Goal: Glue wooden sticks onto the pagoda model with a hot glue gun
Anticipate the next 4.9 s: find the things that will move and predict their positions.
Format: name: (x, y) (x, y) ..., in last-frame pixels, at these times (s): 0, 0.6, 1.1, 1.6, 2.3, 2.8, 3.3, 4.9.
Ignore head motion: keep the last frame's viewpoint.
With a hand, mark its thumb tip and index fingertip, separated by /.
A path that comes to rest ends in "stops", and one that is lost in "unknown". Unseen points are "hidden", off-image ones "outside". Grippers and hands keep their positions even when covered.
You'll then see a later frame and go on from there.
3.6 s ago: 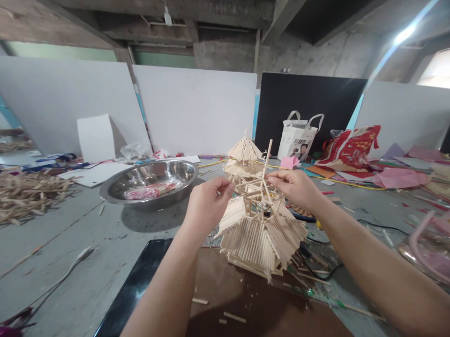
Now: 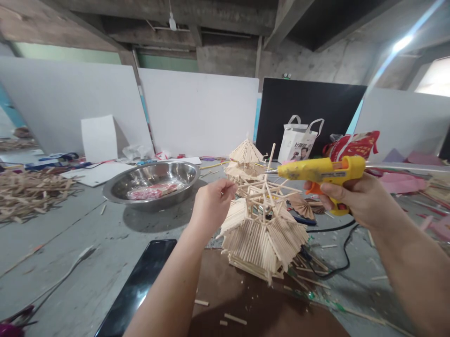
yellow hot glue gun: hidden hidden hidden (280, 185) (281, 185) (285, 187) (326, 178) (316, 212)
right hand: (319, 188)/(314, 188) (283, 199)/(281, 202) (280, 198)/(288, 206) (280, 198)/(287, 208) (280, 200)/(292, 212) (285, 204)/(287, 207) (320, 187)/(320, 197) unknown

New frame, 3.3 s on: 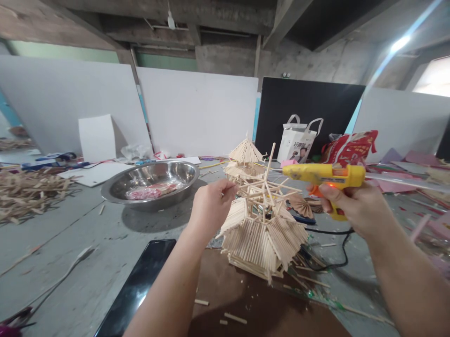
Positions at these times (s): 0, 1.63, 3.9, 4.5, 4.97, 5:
yellow hot glue gun: (326, 177) (317, 212) stops
left hand: (235, 189)/(235, 197) (236, 190)/(236, 197) (221, 177)/(217, 181) (259, 256)/(257, 266) (266, 295)/(274, 280) (266, 295)/(273, 280)

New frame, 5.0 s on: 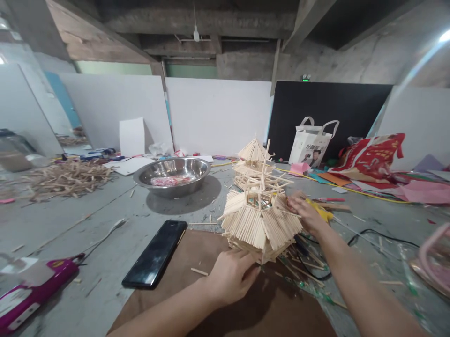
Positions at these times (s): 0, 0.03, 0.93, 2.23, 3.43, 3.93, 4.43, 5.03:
wooden stick pagoda model with open top frame: (260, 219) (260, 219) (251, 206) (238, 214) stops
left hand: (255, 271)/(264, 261) (255, 271)/(264, 261) (225, 226)/(225, 224) (202, 213)/(203, 210) (196, 225)/(199, 226) stops
right hand: (287, 200)/(284, 199) (287, 200)/(284, 199) (285, 203)/(285, 204) (264, 248)/(253, 251) stops

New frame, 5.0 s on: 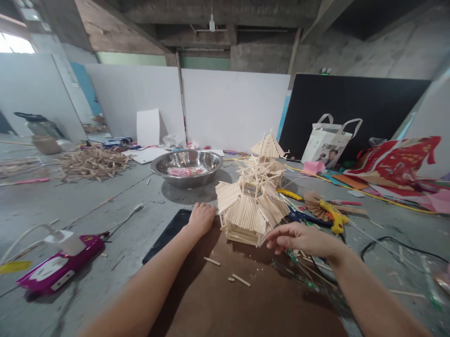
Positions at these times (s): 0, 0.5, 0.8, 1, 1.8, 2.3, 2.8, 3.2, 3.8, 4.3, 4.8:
thin wooden stick: hidden hidden hidden hidden hidden (215, 215) (208, 186) (223, 172) (224, 166) stops
left hand: (210, 215)/(213, 215) (207, 216)/(212, 214) (207, 216)/(212, 215) (208, 216)/(213, 215) (207, 216)/(213, 215) (206, 218)/(209, 221) (196, 193)/(198, 198) (226, 182)/(226, 187) (233, 176)/(228, 181) stops

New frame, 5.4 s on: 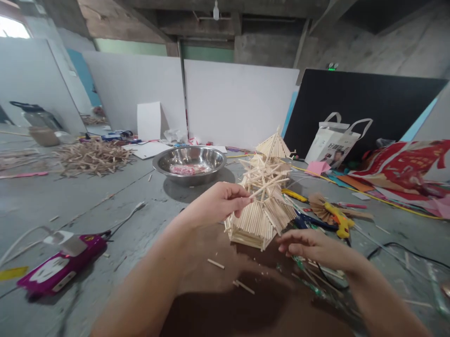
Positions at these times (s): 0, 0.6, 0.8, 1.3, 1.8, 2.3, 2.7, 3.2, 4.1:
thin wooden stick: (263, 188) (286, 221) (306, 200) (289, 167) (303, 190) (288, 277) (277, 285) (273, 283) (261, 285)
left hand: (252, 201)/(253, 207) (266, 223)/(264, 233) (265, 208)/(260, 214) (252, 197)/(250, 202) (245, 206)/(238, 210) (260, 243)/(256, 249) (234, 253)/(235, 257) (240, 260)/(240, 263) (239, 238)/(234, 231)
right hand: (288, 249)/(276, 247) (301, 232)/(292, 231) (323, 208)/(314, 211) (294, 168)/(291, 168) (318, 189)/(317, 186) (294, 257)/(291, 256) (288, 266)/(284, 267) (286, 270)/(281, 269) (286, 272)/(281, 270)

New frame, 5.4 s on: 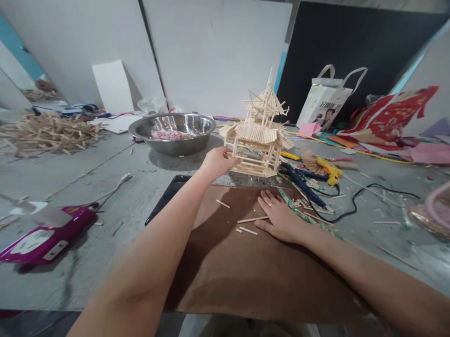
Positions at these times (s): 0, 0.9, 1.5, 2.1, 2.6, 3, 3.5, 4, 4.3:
wooden stick pagoda model with open top frame: (257, 139) (257, 139) (255, 142) (252, 147) (247, 156) (246, 159) (247, 148) stops
short wooden stick: hidden hidden hidden hidden hidden (305, 184) (297, 153) (271, 118) (279, 122)
left hand: (240, 160)/(235, 158) (241, 163)/(234, 158) (236, 167)/(232, 159) (230, 170)/(229, 165) (226, 181)/(226, 174) (216, 187)/(227, 179) (205, 143)/(205, 147) (265, 133)/(261, 145) (240, 115)/(239, 128)
right hand: (254, 223)/(257, 199) (261, 219)/(258, 198) (288, 195)/(281, 192) (312, 208)/(308, 206) (312, 205)/(309, 205) (306, 183)/(306, 187) (298, 145)/(300, 149) (274, 110)/(275, 120) (285, 107)/(285, 118)

